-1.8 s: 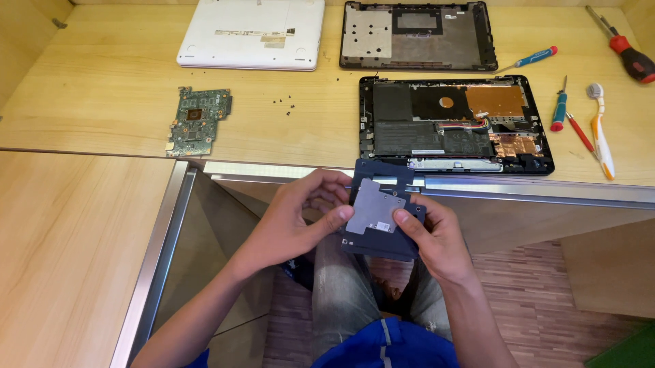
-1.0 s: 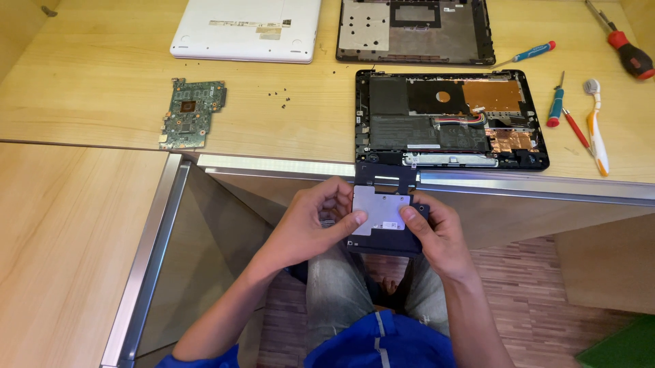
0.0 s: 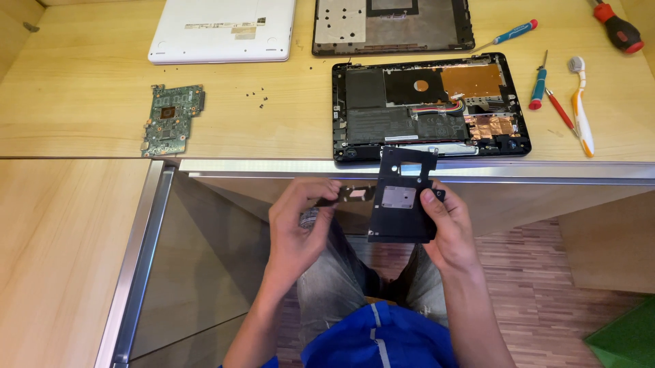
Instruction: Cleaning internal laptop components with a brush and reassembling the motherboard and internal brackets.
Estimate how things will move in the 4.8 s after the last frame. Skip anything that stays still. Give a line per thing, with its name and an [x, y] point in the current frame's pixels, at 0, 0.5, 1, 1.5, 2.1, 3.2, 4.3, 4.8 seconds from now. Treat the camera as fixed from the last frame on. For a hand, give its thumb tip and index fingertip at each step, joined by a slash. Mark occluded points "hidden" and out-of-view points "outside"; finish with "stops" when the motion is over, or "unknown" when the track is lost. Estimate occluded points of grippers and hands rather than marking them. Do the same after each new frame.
large black metal bracket plate: [402, 197] [404, 199] [402, 202] [402, 206] [399, 210] [429, 187] [415, 193] [405, 203]
small silver and black heat shield: [350, 193] [356, 203] [368, 207] [361, 211] hidden [364, 193] hidden hidden
left hand: [336, 197]/[336, 198] [358, 206]/[369, 216] [356, 217]/[357, 199] [354, 214]/[374, 212] [365, 216]/[366, 241] [363, 204]/[345, 171] [379, 199]/[398, 192] [366, 197]/[394, 195]
right hand: [424, 187]/[412, 191] [427, 189]/[417, 188] [420, 189]/[410, 186] [424, 195]/[413, 190] [421, 198]/[413, 199] [454, 182]/[445, 183] [437, 192]/[431, 185] [427, 197]/[421, 189]

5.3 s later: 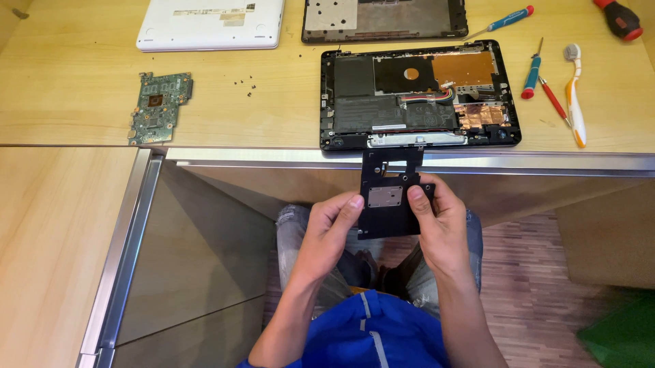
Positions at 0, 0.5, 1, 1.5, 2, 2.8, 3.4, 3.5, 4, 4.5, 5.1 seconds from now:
large black metal bracket plate: [391, 193] [391, 196] [397, 198] [387, 203] [390, 205] [393, 205] [388, 204] [386, 205] [390, 208] [404, 152] [396, 125]
left hand: [359, 199]/[377, 211] [363, 198]/[378, 216] [364, 204]/[383, 223] [350, 210]/[371, 232] [349, 211]/[367, 232] [354, 221]/[375, 223] [355, 217]/[366, 234] [349, 215]/[365, 230] [355, 222]/[361, 243] [380, 155]/[371, 179] [373, 136]/[379, 151]
right hand: [416, 185]/[407, 178] [418, 184]/[409, 182] [428, 184]/[417, 186] [424, 191]/[411, 193] [426, 192]/[413, 193] [432, 191]/[421, 194] [424, 188]/[414, 191] [421, 188]/[411, 191] [426, 193]/[418, 196] [432, 140]/[422, 147] [426, 109]/[418, 122]

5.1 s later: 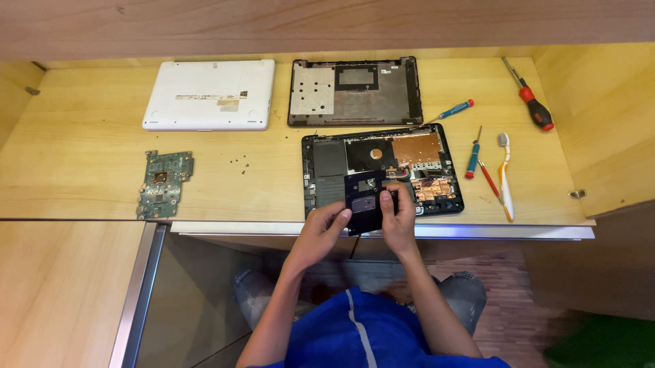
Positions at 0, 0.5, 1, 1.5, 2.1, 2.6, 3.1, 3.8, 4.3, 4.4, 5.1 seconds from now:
large black metal bracket plate: [365, 201] [368, 216] [371, 220] [373, 217] [369, 215] [365, 215] [362, 212] [365, 218] [363, 216] stops
left hand: [347, 211]/[352, 222] [348, 225]/[343, 242] [349, 225]/[351, 244] [351, 222]/[347, 243] [348, 221]/[348, 238] [347, 219]/[332, 236] [343, 217]/[326, 235] [343, 224]/[349, 240] [341, 222]/[351, 231] [343, 223]/[353, 230] [335, 216]/[344, 228]
right hand: [388, 189]/[383, 198] [393, 205]/[387, 210] [398, 210]/[393, 215] [399, 208]/[393, 210] [394, 207]/[388, 211] [387, 209]/[386, 210] [385, 206]/[384, 206] [392, 210]/[385, 213] [377, 212]/[373, 216] stops

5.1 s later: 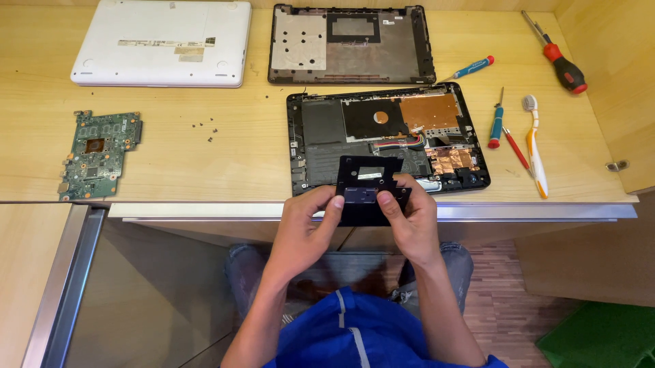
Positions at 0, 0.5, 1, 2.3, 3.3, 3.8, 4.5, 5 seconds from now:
large black metal bracket plate: [368, 192] [346, 189] [348, 180] [350, 205] [355, 197] [369, 205] [383, 218] [382, 222]
small silver and black heat shield: hidden hidden [276, 180] [339, 207] [359, 197] [359, 209] [372, 217] [371, 222]
left hand: [335, 196]/[347, 212] [319, 194]/[326, 207] [264, 189]/[269, 182] [322, 232]/[319, 195] [336, 204]/[336, 196] [342, 215]/[343, 201] [340, 223]/[351, 219] [340, 226]/[346, 220]
right hand: [383, 188]/[379, 191] [364, 186]/[360, 188] [370, 175]/[364, 177] [380, 186]/[360, 185] [368, 196]/[367, 187] [369, 210]/[371, 201] [376, 219]/[380, 212] [371, 225]/[379, 215]

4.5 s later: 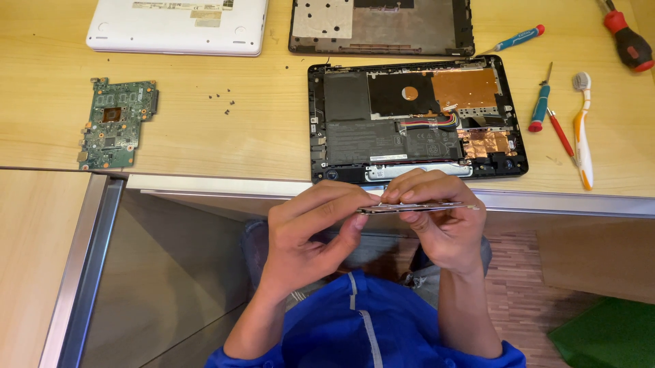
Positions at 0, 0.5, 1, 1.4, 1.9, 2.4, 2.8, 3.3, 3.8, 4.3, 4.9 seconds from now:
large black metal bracket plate: [411, 208] [411, 212] [410, 209] [406, 211] [400, 213] [399, 207] [395, 188] [385, 175] [381, 174] [407, 194] [420, 244]
small silver and black heat shield: [399, 205] [398, 211] [400, 211] [398, 213] [394, 215] [395, 209] [389, 194] [382, 179] [369, 163] [353, 168] [400, 214]
left hand: [365, 211]/[377, 207] [365, 214]/[372, 208] [374, 219]/[377, 210] [381, 227]/[370, 210] [382, 233]/[364, 210] [379, 222]/[363, 206] [371, 197]/[361, 186] [371, 196]/[369, 161] [347, 180]/[355, 158] [338, 179]/[354, 200] [371, 223]/[389, 198]
right hand: [402, 208]/[407, 200] [397, 213]/[406, 204] [401, 214]/[411, 201] [411, 219]/[415, 202] [410, 219]/[405, 208] [407, 219]/[409, 204] [402, 198]/[401, 185] [392, 176]/[395, 171] [406, 170]/[399, 162] [431, 184]/[429, 173] [421, 226]/[427, 223]

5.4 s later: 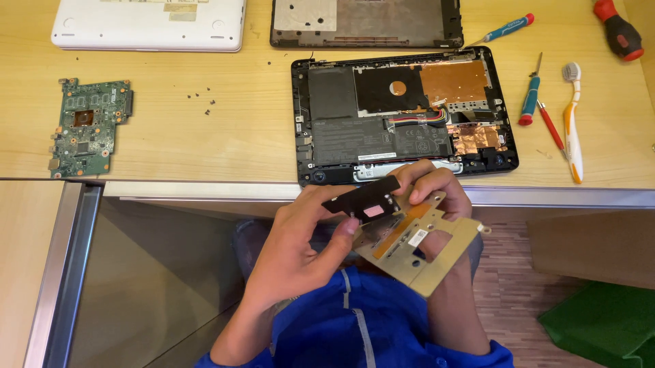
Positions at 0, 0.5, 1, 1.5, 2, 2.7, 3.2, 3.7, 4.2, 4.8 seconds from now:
large black metal bracket plate: [418, 237] [424, 221] [384, 176] [382, 161] [406, 158] [403, 145] [402, 129] [400, 132] [403, 133] [407, 132]
small silver and black heat shield: [366, 201] [375, 204] [344, 180] hidden hidden hidden hidden hidden hidden hidden
left hand: [352, 224]/[360, 190] [353, 219]/[374, 193] [344, 193]/[365, 191] [368, 172]/[381, 172] [395, 169]/[404, 171] [400, 152]/[411, 149] [370, 138]/[390, 140] [359, 136]/[378, 138] [360, 133]/[376, 143] [367, 131]/[386, 140]
right hand: [410, 207]/[417, 203] [418, 219]/[419, 195] [404, 186]/[409, 187] [405, 171]/[409, 169] [430, 170]/[431, 166] [428, 150]/[429, 136] [430, 135]/[431, 127] [434, 141]/[432, 131] [439, 138]/[437, 115] [438, 138]/[438, 117]

